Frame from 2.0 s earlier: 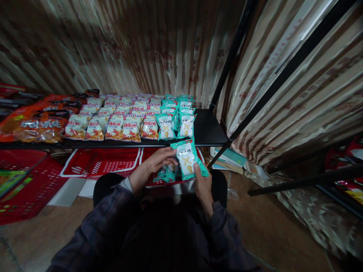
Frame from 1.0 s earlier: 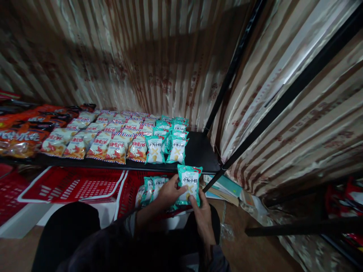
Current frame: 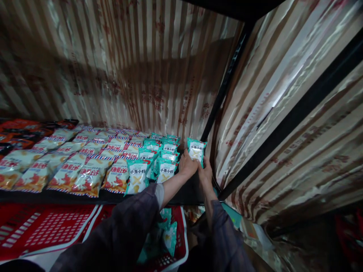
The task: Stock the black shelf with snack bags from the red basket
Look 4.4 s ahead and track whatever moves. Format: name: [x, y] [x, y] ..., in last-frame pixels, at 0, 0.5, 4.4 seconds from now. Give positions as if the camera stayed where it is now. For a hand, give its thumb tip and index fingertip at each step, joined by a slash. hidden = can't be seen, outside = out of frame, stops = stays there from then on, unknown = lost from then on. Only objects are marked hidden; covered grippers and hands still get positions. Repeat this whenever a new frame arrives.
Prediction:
teal and white snack bag: [196, 153] [191, 146] [185, 151]
left hand: [195, 160]/[186, 149] [191, 152]/[184, 147] [191, 185]/[194, 179]
right hand: [197, 160]/[200, 156] [193, 153]/[195, 149] [189, 183]/[186, 173]

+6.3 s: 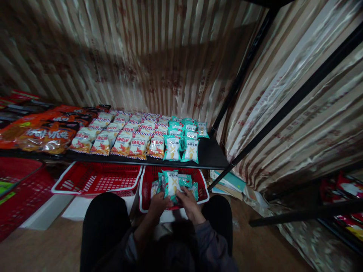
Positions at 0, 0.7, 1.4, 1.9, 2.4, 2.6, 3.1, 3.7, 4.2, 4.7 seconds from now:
teal and white snack bag: [172, 186] [177, 179] [182, 178] [182, 178] [182, 178] [182, 176] [181, 180] [180, 181] [179, 181] [186, 182]
left hand: [173, 196]/[168, 198] [182, 197]/[177, 188] [175, 166]/[175, 166] [173, 162]/[172, 166] [169, 164]/[168, 165] [169, 163]/[167, 164] [179, 162]/[176, 161] [177, 162]/[173, 162] [175, 161]/[172, 163] [178, 162]/[176, 163]
right hand: [176, 190]/[177, 187] [183, 193]/[186, 188] [187, 192]/[191, 190] [189, 192]/[193, 188] [190, 190]/[191, 188] [188, 191]/[190, 189] [184, 196]/[188, 193] [193, 192]/[194, 194] [193, 194]/[194, 192] [198, 191]/[198, 190]

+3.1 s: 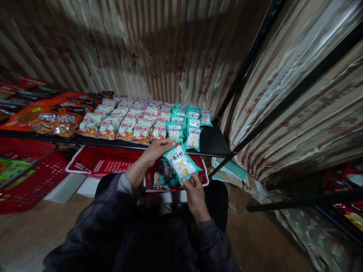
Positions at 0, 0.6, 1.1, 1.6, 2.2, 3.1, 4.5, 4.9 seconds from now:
teal and white snack bag: [181, 163] [180, 164] [178, 165] [185, 165] [189, 160] [178, 169] [174, 163] [176, 164]
left hand: [179, 146]/[176, 146] [177, 146]/[173, 147] [175, 146]/[172, 147] [178, 146]/[177, 148] [183, 155]/[182, 155] [180, 170]/[180, 161] [164, 146]/[161, 151] [163, 146]/[161, 153]
right hand: [183, 178]/[187, 176] [192, 175]/[193, 177] [191, 176]/[193, 175] [197, 174]/[197, 173] [192, 177]/[192, 178] [193, 162]/[193, 157] [185, 170]/[185, 168] [182, 177]/[186, 178]

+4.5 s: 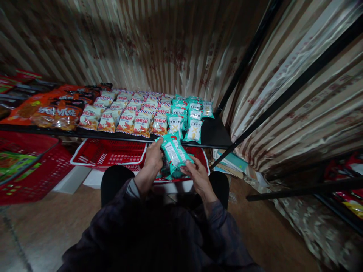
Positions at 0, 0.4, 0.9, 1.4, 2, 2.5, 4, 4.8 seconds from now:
teal and white snack bag: [175, 154] [177, 155] [180, 155] [177, 154] [183, 158] [187, 156] [206, 147] [219, 120]
left hand: [165, 137]/[162, 143] [164, 138]/[162, 144] [169, 138]/[171, 143] [178, 146]/[176, 146] [178, 151]/[178, 149] [180, 155]/[180, 154] [199, 158]/[196, 150] [213, 129]/[209, 123]
right hand: [186, 161]/[186, 159] [183, 168]/[188, 169] [185, 167]/[189, 169] [186, 166]/[195, 157] [176, 168]/[187, 156] unknown

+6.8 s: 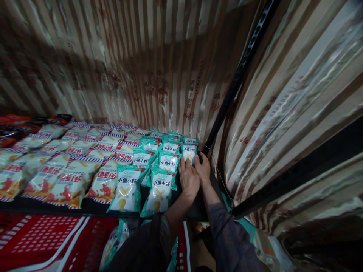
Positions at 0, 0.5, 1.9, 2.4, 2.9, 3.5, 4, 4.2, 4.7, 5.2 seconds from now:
left hand: [191, 168]/[189, 160] [194, 171]/[192, 165] [190, 154]/[192, 153] [190, 153]/[191, 147] [194, 155]/[196, 152] [162, 190]/[165, 174] [163, 186]/[165, 171] [163, 189]/[164, 172] [153, 228]/[157, 207] [155, 216]/[161, 194]
right hand: [196, 156]/[198, 152] [197, 158]/[200, 154] [191, 146]/[191, 145] unknown

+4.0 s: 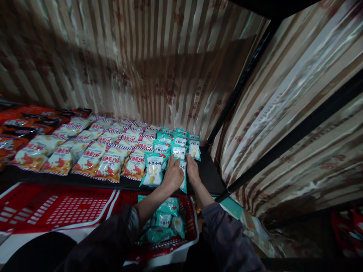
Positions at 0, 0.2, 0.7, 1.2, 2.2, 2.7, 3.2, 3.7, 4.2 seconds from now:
teal and white snack bag: [181, 171] [181, 171] [177, 175] [176, 171] stops
left hand: [179, 169]/[178, 159] [179, 171]/[178, 159] [174, 196]/[177, 182] [174, 189]/[178, 175] [159, 177]/[152, 163] [161, 172]/[156, 159] stops
right hand: [189, 155]/[184, 153] [187, 156]/[187, 153] [184, 173]/[191, 166] [182, 171]/[187, 163] [171, 171]/[187, 162] [172, 170]/[186, 162] [171, 168]/[187, 158] [171, 168]/[184, 159] [173, 168]/[187, 159]

